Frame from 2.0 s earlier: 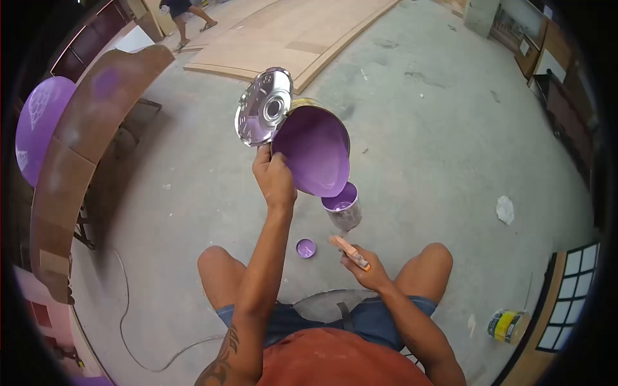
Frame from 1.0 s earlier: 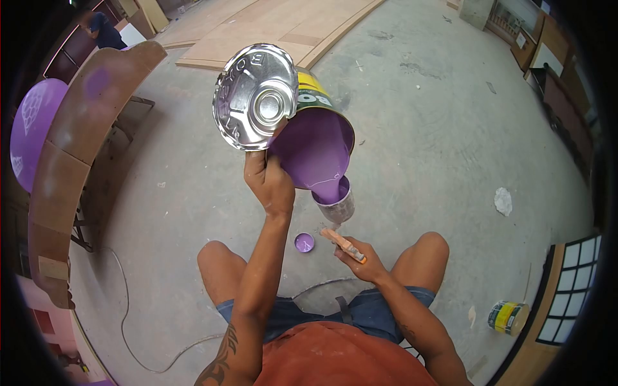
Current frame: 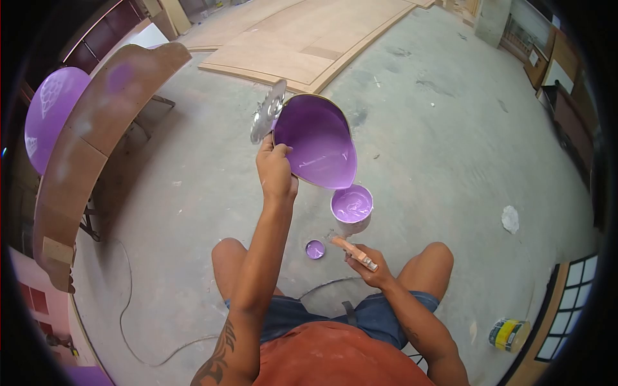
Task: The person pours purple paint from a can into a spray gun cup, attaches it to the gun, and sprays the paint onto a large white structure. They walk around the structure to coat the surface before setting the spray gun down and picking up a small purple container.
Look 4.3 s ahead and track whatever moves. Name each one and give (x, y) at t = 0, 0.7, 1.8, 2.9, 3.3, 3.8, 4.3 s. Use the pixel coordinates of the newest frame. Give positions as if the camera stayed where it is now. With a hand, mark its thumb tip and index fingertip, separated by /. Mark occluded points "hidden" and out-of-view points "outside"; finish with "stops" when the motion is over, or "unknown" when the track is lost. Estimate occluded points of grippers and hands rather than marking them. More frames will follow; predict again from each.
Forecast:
open can of purple paint: (315, 141) (333, 194) (326, 195) stops
orange spray gun with metal cup: (351, 248) (359, 249) (323, 261) hidden hidden hidden hidden
round spray cup lid: (315, 250) (315, 250) (252, 236) hidden hidden hidden hidden
left hand: (289, 147)/(288, 129) (317, 195)/(316, 193) (265, 239)/(250, 225) unknown
right hand: (348, 262)/(345, 252) (355, 261)/(353, 253) (318, 279)/(315, 259) unknown

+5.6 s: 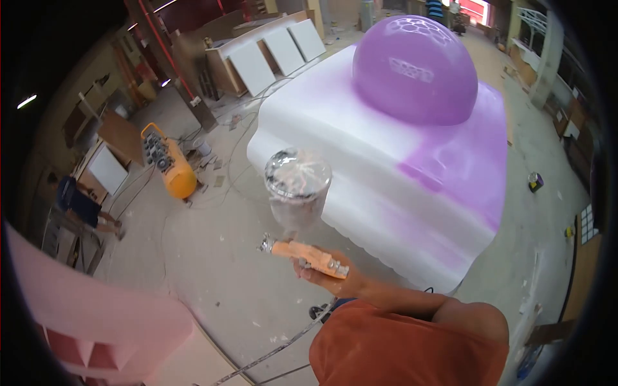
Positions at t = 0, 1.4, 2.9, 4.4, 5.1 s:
orange spray gun with metal cup: (304, 253) (230, 83) (301, 66) (314, 73) (313, 72)
round spray cup lid: (297, 173) (244, 65) (302, 59) (316, 72) (317, 71)
gray air hose: (280, 347) (207, 132) (301, 82) (313, 80) (308, 84)
left hand: (180, 371)/(183, 376) (194, 107)/(195, 108) (316, 56)/(317, 56) (337, 51)/(339, 52) (322, 56)/(324, 57)
right hand: (288, 266)/(283, 256) (223, 86)/(229, 84) (304, 65)/(302, 68) (315, 71)/(312, 72) (313, 68)/(315, 72)

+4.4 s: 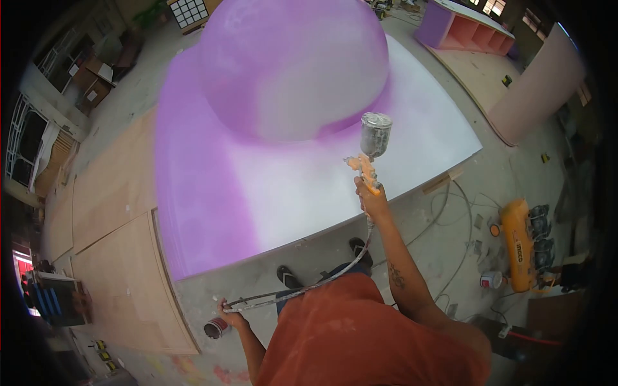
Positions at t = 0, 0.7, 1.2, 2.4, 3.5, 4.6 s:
orange spray gun with metal cup: (366, 167) (366, 172) (362, 173) (468, 118) (413, 166) (416, 161)
round spray cup lid: (377, 120) (373, 120) (372, 120) (481, 88) (424, 119) (419, 101)
gray air hose: (317, 285) (330, 288) (330, 288) (416, 218) (368, 271) (367, 264)
left hand: (224, 303)/(222, 299) (257, 323)/(255, 318) (265, 314)/(264, 310) (355, 273)/(358, 265) (307, 300)/(310, 295) (312, 293)/(313, 290)
right hand: (356, 179)/(361, 189) (359, 183)/(355, 186) (358, 184)/(355, 185) (462, 122)/(458, 130) (408, 177)/(408, 186) (412, 173)/(412, 182)

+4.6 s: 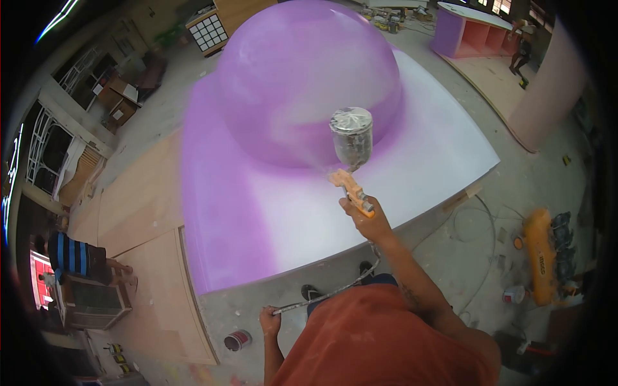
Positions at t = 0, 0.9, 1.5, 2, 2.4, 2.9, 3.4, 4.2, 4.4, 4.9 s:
orange spray gun with metal cup: (351, 186) (460, 115) (347, 169) (450, 149) (479, 156) (397, 290) (532, 265) outside hidden hidden
round spray cup lid: (351, 120) (472, 69) (346, 94) (463, 88) (492, 93) (429, 215) (576, 218) hidden hidden hidden
gray air hose: (338, 290) (410, 246) (344, 282) (403, 274) (421, 278) (369, 322) (430, 347) outside outside outside
left hand: (278, 313)/(280, 311) (333, 292)/(335, 288) (291, 310)/(293, 307) (317, 310)/(318, 307) (342, 325)/(336, 321) (309, 356)/(298, 358) (340, 381)/(332, 379) outside outside outside
right hand: (343, 200)/(348, 210) (451, 125)/(452, 136) (343, 188)/(350, 201) (437, 161)/(438, 170) (468, 172)/(468, 182) (384, 310)/(394, 316) (514, 282)/(511, 278) outside outside unknown

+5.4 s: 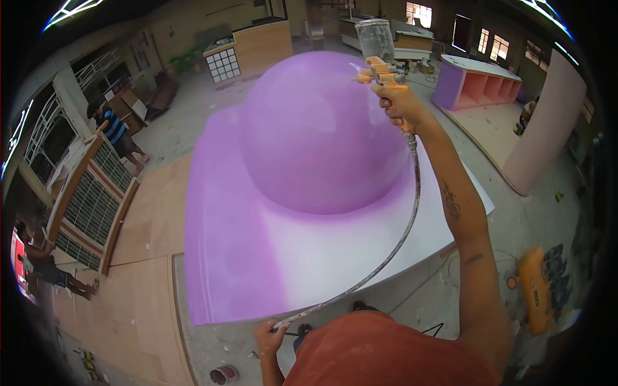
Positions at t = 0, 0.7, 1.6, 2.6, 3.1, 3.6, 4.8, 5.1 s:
orange spray gun with metal cup: (380, 71) (380, 61) (351, 31) (379, 60) (426, 88) (427, 138) (454, 291) (505, 276)
round spray cup lid: (372, 23) (368, 19) outside (367, 9) (423, 32) (423, 58) (493, 212) (543, 216)
gray air hose: (388, 259) (400, 248) (391, 251) (401, 287) (413, 293) (405, 324) (394, 379) (419, 385)
left hand: (288, 323)/(277, 328) (298, 321)/(289, 326) (302, 349)/(294, 354) (299, 367)/(292, 373) (302, 366)/(292, 371) outside outside outside
right hand: (373, 87)/(381, 95) (372, 72)/(380, 80) (337, 42)/(345, 45) (372, 72)/(382, 82) (414, 100)/(417, 106) (416, 157)/(423, 170) (438, 310)/(442, 316) (490, 292)/(484, 296)

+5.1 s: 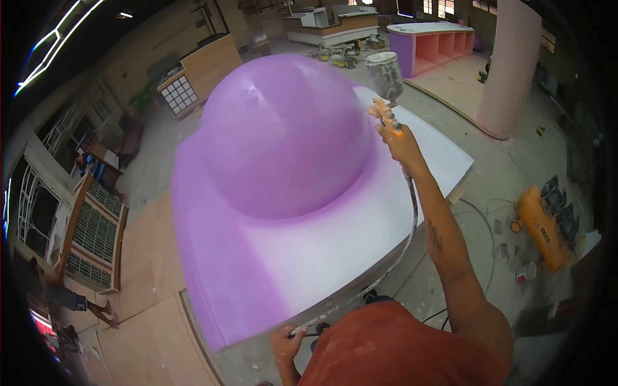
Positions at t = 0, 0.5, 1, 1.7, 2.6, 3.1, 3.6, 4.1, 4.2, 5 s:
orange spray gun with metal cup: (385, 114) (348, 177) (393, 204) (382, 288) (429, 248) (340, 345) (321, 347) (414, 279) (415, 281) outside
round spray cup lid: (381, 59) (339, 110) (396, 138) (388, 219) (455, 192) (345, 300) (330, 306) (441, 226) (443, 229) (257, 356)
gray air hose: (393, 266) (370, 310) (382, 331) (370, 373) (380, 359) outside outside (366, 380) (365, 383) outside
left hand: (306, 327)/(296, 334) (292, 348)/(285, 355) (306, 365)/(296, 372) outside outside outside outside outside outside outside
right hand: (378, 128)/(382, 138) (344, 195)/(353, 206) (385, 220)/(390, 230) (373, 305)/(377, 310) (416, 262)/(416, 268) (331, 357)/(337, 361) (314, 358)/(319, 360) (399, 292)/(402, 298) (401, 294)/(402, 299) outside

